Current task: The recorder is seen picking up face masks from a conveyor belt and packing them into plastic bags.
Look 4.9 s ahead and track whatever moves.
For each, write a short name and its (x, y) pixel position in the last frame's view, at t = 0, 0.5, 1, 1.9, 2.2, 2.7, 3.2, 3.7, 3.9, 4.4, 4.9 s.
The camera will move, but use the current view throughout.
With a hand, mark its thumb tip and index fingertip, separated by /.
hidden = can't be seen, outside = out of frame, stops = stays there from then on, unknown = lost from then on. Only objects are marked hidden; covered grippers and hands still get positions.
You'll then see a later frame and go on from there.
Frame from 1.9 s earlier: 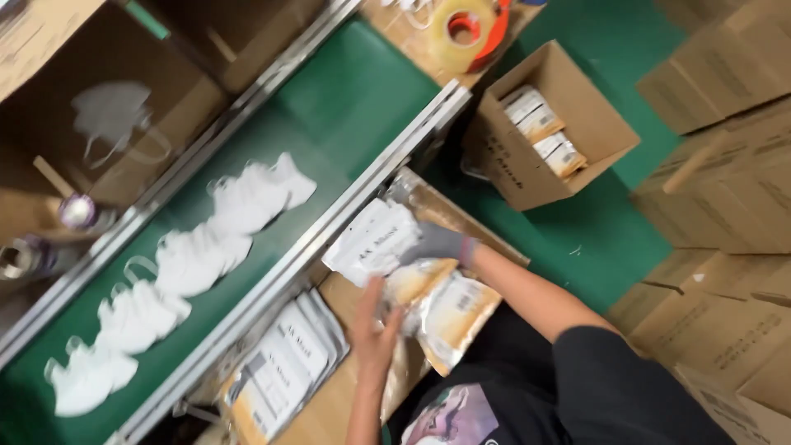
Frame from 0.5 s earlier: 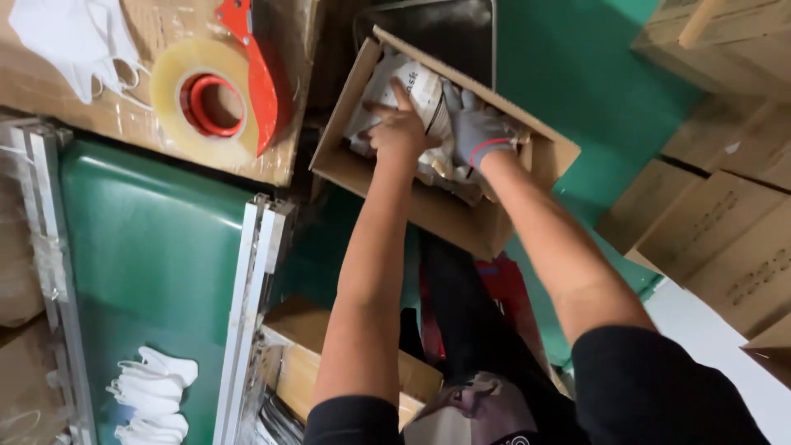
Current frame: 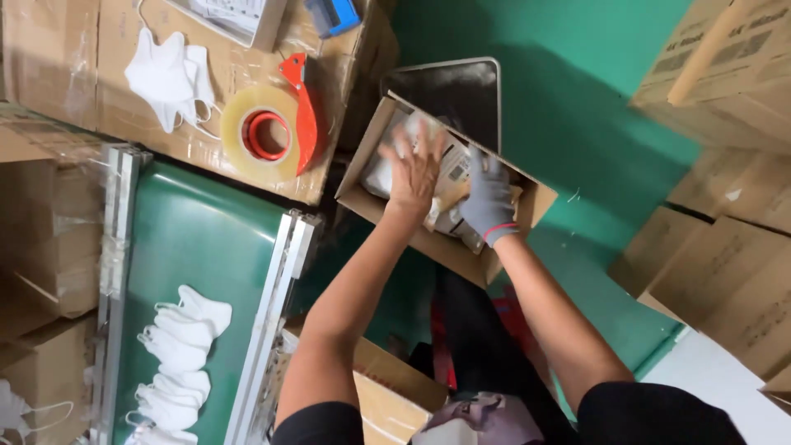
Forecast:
bunch of filled mask bags: (435, 179) (412, 198) (425, 204) (426, 118) (450, 134) stops
stack of white masks: (183, 334) (183, 334) (183, 334) (183, 334) (169, 326) (171, 382) (175, 388) (150, 427) (169, 411) (169, 428) (156, 406)
left hand: (437, 198)/(429, 132) (394, 234)/(399, 222) (421, 244)/(412, 213) (270, 342)/(260, 332) (276, 427)/(273, 419) (211, 400)/(204, 396) (234, 402)/(220, 400) (205, 387)/(168, 408) (193, 396)/(181, 415) (202, 408)/(202, 405) (219, 347)/(210, 358)
right hand: (470, 200)/(475, 143) (433, 228)/(433, 225) (428, 228)/(431, 217) (402, 117)/(413, 94) (193, 252)/(217, 223) (187, 345)/(190, 302) (207, 337)/(183, 312) (190, 359)/(177, 334) (200, 346)/(186, 319) (198, 373)/(184, 350) (203, 342)/(193, 313)

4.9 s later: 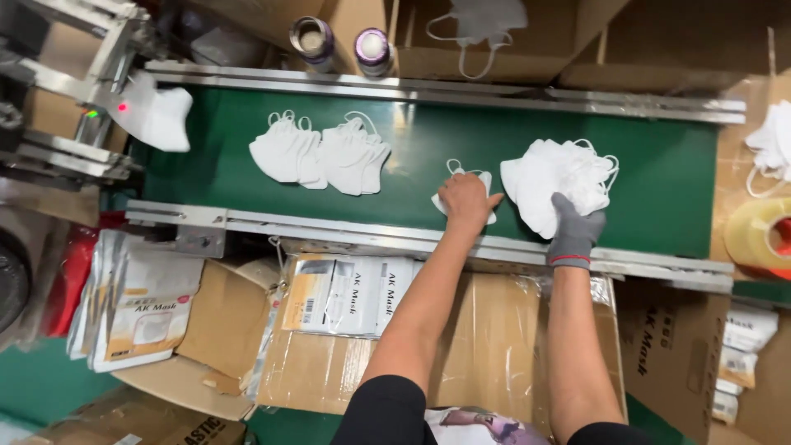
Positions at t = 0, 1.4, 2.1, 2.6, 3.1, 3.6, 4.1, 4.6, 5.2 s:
stack of white masks: (556, 183) (460, 226) (545, 236) (425, 294) (382, 297) (382, 315) hidden hidden hidden
AK Mask plastic bag: (331, 297) (331, 297) (354, 282) (353, 285) (346, 295) (360, 298) (378, 238) (401, 314) (430, 299)
left hand: (501, 197)/(470, 185) (450, 247)/(445, 188) (368, 279)/(369, 282) (382, 278)/(380, 275) (392, 286)/(382, 276) (405, 281)/(405, 274) (394, 262)/(400, 238) (408, 294)/(409, 282) (404, 245)/(401, 251)
right hand: (555, 196)/(578, 182) (471, 228)/(470, 184) (468, 233)/(480, 197) (451, 267)/(446, 252) (413, 273)/(405, 271) (410, 285)/(421, 254) (418, 269)/(408, 245) (420, 293)/(416, 285) (464, 308)/(465, 308)

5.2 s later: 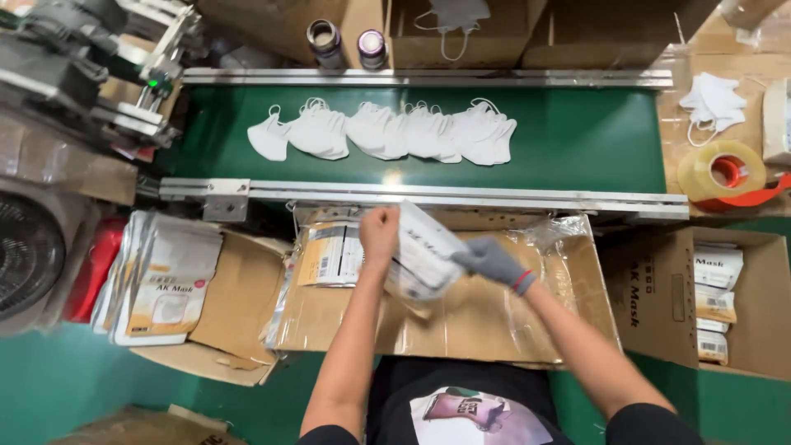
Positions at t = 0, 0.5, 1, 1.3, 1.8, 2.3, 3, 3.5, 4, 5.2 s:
AK Mask plastic bag: (423, 253) (493, 215) stops
stack of white masks: (482, 136) (482, 136) (482, 136) (487, 125) (497, 116) (489, 147) (476, 141) (409, 164) (401, 168) (389, 196)
single white mask: (457, 12) (457, 12) (445, 0) (487, 96) hidden hidden hidden hidden hidden hidden
AK Mask plastic bag: (334, 253) (334, 253) (334, 253) (334, 253) (334, 253) (334, 253) (334, 253) (334, 253) (334, 253) (351, 224)
left hand: (398, 207)/(395, 215) (417, 202)/(417, 199) (438, 201)/(439, 198) (418, 180)/(419, 175) (448, 158)/(440, 139) (454, 185)/(456, 177) (373, 148)/(362, 148) (400, 179)/(385, 151) (403, 180)/(375, 137) (385, 213)/(391, 210)
right hand: (453, 256)/(454, 261) (498, 83)/(504, 84) (462, 17)/(473, 1) (494, 147)/(491, 140) (497, 109)/(505, 107) (491, 141)/(499, 136) (470, 143)/(484, 128) (412, 171)/(409, 157) (416, 176)/(406, 142) (397, 194)/(390, 193)

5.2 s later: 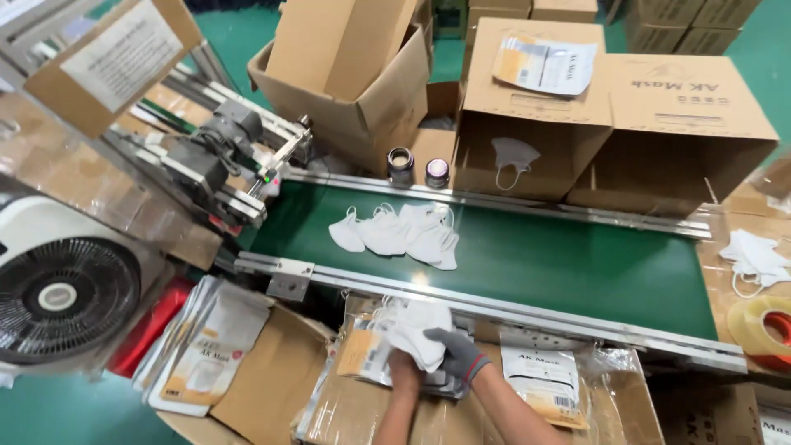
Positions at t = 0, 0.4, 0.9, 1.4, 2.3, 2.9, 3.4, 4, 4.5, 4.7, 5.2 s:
stack of white masks: (418, 329) (434, 325) hidden hidden hidden hidden hidden hidden hidden hidden hidden
AK Mask plastic bag: (377, 352) (403, 357) (433, 292) (450, 353) (472, 392) (511, 404) stops
stack of white masks: (426, 235) (426, 235) (426, 235) (426, 235) (426, 235) (460, 220) (490, 178) (444, 193) (463, 190) (434, 177) (427, 227)
left hand: (411, 345)/(417, 343) (427, 341)/(428, 341) (439, 312)/(451, 307) (459, 335)/(460, 323) (452, 343)/(445, 349) (430, 272)/(418, 258) (430, 240)/(406, 217) (431, 262)/(432, 254) (364, 225)/(355, 228) (452, 249)/(434, 228) (418, 269)/(410, 254)
right hand: (428, 331)/(421, 327) (436, 329)/(447, 309) (454, 306)/(455, 292) (464, 345)/(460, 340) (507, 390)/(517, 391) (447, 244)/(472, 250) (510, 241)/(516, 233) (464, 246)/(467, 232) (490, 253)/(496, 242) (445, 217)/(437, 214) (446, 252)/(457, 227)

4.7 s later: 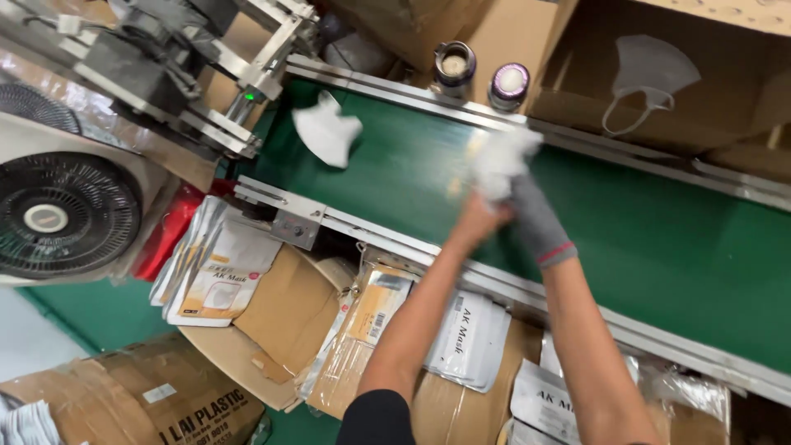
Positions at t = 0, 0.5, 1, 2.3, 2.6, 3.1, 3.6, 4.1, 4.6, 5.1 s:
stack of white masks: (501, 161) (465, 221) (486, 257) (509, 353) (515, 340) (489, 338) hidden hidden hidden hidden
AK Mask plastic bag: (393, 315) (393, 315) (393, 315) (417, 308) (412, 302) (450, 327) (500, 293) (511, 375) (531, 392) (538, 353)
left hand: (516, 213)/(496, 179) (466, 232)/(458, 209) (475, 268)/(472, 217) (458, 313)/(455, 311) (446, 302)/(446, 299) (484, 327)/(483, 325) (496, 317)/(507, 303) (514, 357)/(513, 337) (522, 357)/(517, 349) (491, 295)/(490, 292)
right hand: (514, 175)/(504, 160) (507, 218)/(530, 180) (495, 268)/(506, 218) (524, 321)/(524, 299) (526, 303)/(522, 288) (493, 314)/(519, 294) (509, 324)/(511, 296) (512, 355)/(515, 341) (528, 358)/(525, 344) (548, 401)/(553, 374)

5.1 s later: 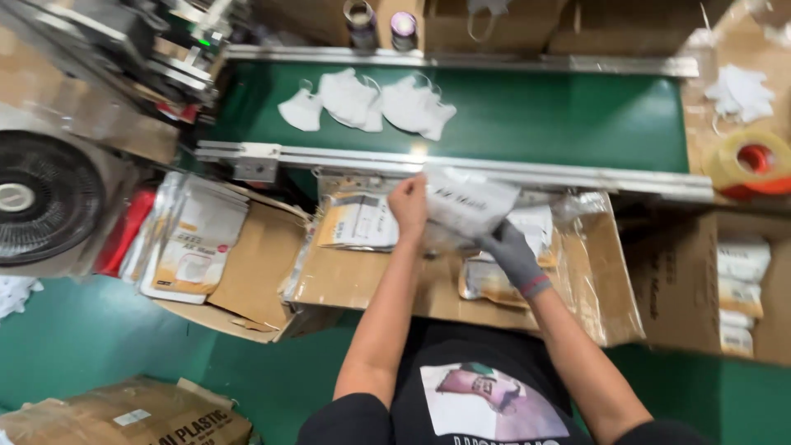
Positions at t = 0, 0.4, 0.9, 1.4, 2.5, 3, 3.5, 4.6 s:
AK Mask plastic bag: (494, 274) (505, 259) (522, 284) (522, 284) (522, 284) (522, 284) (522, 284) hidden
AK Mask plastic bag: (465, 208) (579, 176) (519, 214) stops
stack of white masks: (415, 106) (415, 106) (415, 106) (412, 82) (456, 75) (455, 77) (470, 119) (467, 127)
left hand: (417, 178)/(418, 180) (497, 286)/(484, 248) (486, 191)/(483, 183) (367, 102)/(342, 83) (403, 98)/(378, 62) (432, 116)/(426, 102) (426, 128)/(412, 114) (421, 130)/(409, 109)
right hand: (479, 235)/(480, 220) (597, 185)/(595, 165) (487, 154)/(494, 148) (414, 95)/(439, 90) (466, 93)/(466, 82) (468, 95)/(469, 82) (480, 135)/(488, 121) (476, 141)/(486, 126)

